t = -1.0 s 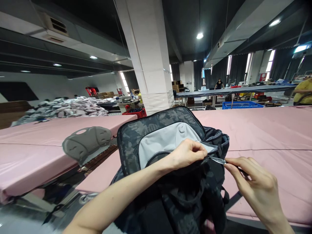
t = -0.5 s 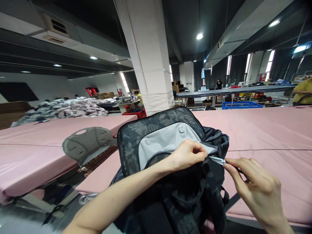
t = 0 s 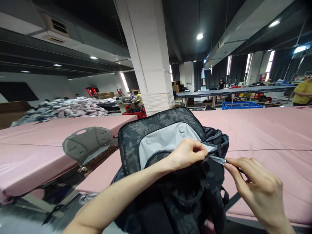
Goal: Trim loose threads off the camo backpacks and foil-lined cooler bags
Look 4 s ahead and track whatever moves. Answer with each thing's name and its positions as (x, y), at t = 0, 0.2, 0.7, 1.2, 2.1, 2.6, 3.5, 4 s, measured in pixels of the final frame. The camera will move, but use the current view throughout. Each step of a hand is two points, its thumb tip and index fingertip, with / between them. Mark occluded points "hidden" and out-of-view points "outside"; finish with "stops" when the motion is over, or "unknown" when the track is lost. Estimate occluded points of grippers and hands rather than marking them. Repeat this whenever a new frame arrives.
black thread snips: (226, 162) (226, 162) (226, 161) (225, 154) (224, 147) (223, 132) (213, 132) (216, 134)
left hand: (204, 156)/(204, 161) (205, 155)/(204, 161) (205, 154)/(203, 160) (203, 161)/(202, 156) (197, 151)/(198, 156) (201, 146)/(201, 148) (208, 146)/(191, 144) (197, 138)/(198, 136)
right hand: (228, 166)/(227, 164) (227, 166)/(227, 163) (230, 165)/(228, 165) (217, 154)/(217, 156) (213, 145)/(216, 153) (212, 135)/(212, 142) (204, 134)/(207, 140) (206, 137)/(206, 138)

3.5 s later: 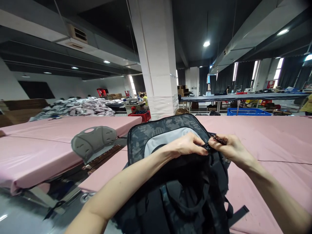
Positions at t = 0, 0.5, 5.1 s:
black thread snips: (219, 140) (223, 142) (257, 212)
left hand: (213, 155)/(195, 151) (202, 145)/(204, 143) unknown

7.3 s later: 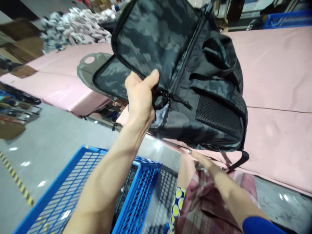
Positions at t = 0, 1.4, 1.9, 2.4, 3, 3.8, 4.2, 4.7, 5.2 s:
dark camo backpack: (188, 78) (247, 125) outside hidden outside outside outside hidden outside
left hand: (160, 73)/(155, 58) (190, 54)/(183, 59) unknown

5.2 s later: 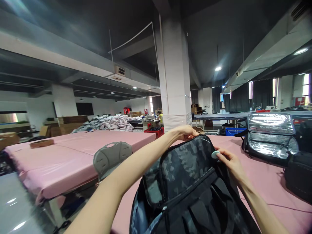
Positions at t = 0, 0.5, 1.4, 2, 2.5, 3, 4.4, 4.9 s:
dark camo backpack: (193, 200) (192, 199) (192, 210) (193, 223) (185, 202) (189, 178) (193, 184) (195, 188)
pale blue chalk disc: (215, 155) (211, 134) (207, 137) (209, 160) outside outside hidden hidden
right hand: (217, 153)/(216, 155) (211, 136)/(208, 137) (209, 136)/(208, 138) (212, 157)/(213, 159) outside outside unknown

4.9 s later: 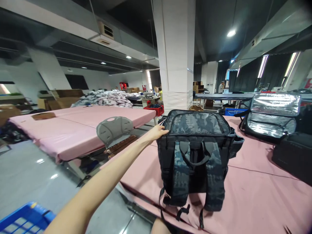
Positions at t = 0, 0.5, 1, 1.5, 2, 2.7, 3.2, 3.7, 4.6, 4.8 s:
dark camo backpack: (195, 159) (204, 164) (202, 164) (202, 164) (202, 164) (193, 157) (191, 155) (189, 150) (192, 154) (192, 154)
black thread snips: hidden hidden (224, 166) (224, 167) (224, 162) (222, 142) (219, 135) (224, 133) (218, 149) (212, 149)
left hand: (170, 132)/(167, 133) (173, 149)/(168, 144) (172, 149)/(166, 145) (172, 150)/(167, 146) (172, 149)/(166, 147) (175, 131)/(177, 129) (194, 129)/(194, 129) (194, 127)/(193, 138) (205, 148)/(206, 150) (203, 148)/(205, 149)

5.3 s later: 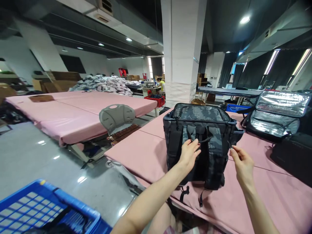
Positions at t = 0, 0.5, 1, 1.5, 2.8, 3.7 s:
black thread snips: (233, 148) (204, 140) (202, 138) (203, 141) (202, 141) (245, 155)
left hand: (197, 141)/(192, 142) (200, 144)/(197, 139) (200, 146)/(197, 140) (201, 144)/(199, 139) (202, 145)/(200, 143) (178, 161)/(177, 152)
right hand: (231, 150)/(231, 148) (204, 142)/(203, 138) (203, 141)/(203, 138) (205, 141)/(205, 138) (205, 142)/(205, 139) (231, 158)/(232, 153)

